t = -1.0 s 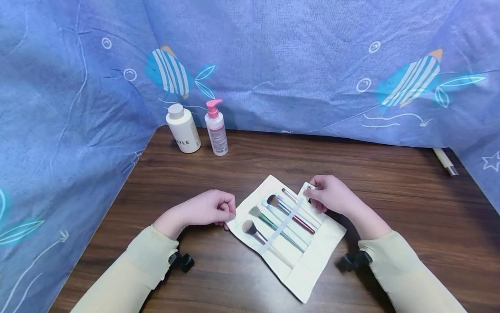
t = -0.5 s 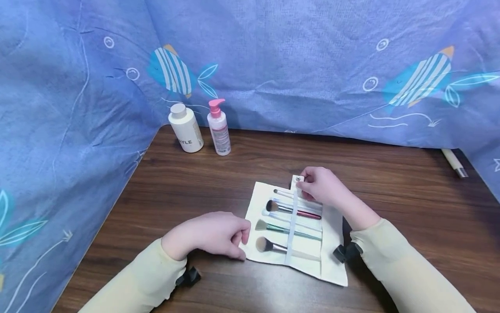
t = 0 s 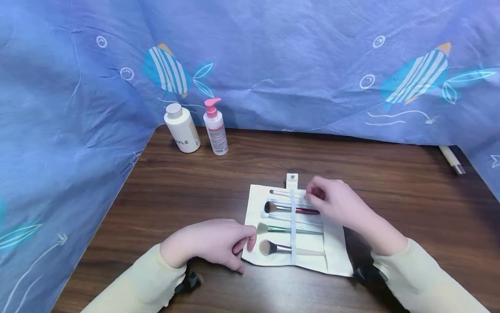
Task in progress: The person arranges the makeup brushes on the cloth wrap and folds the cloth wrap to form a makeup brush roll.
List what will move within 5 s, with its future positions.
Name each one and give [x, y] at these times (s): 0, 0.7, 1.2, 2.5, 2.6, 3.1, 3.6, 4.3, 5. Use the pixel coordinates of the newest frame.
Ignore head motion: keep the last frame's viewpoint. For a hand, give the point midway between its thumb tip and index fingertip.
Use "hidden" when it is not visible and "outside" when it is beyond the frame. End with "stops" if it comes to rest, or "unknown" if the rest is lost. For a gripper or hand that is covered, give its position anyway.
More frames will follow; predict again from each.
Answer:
cream cloth makeup brush roll: [295, 228] [294, 226] [293, 224] [288, 215] stops
left hand: [245, 262] [250, 255] [248, 249] [248, 217] [247, 217] [245, 219] [253, 219] [269, 242] [256, 232]
right hand: [308, 197] [323, 269] [331, 254] [334, 229] [334, 228] [324, 223] [324, 224] [320, 234] [326, 226]

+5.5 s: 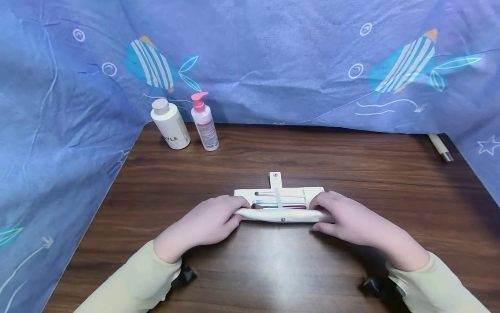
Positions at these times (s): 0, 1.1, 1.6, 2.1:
left hand: [244, 216] [263, 231] [267, 236] [267, 237]
right hand: [313, 221] [303, 207] [294, 213] [282, 187]

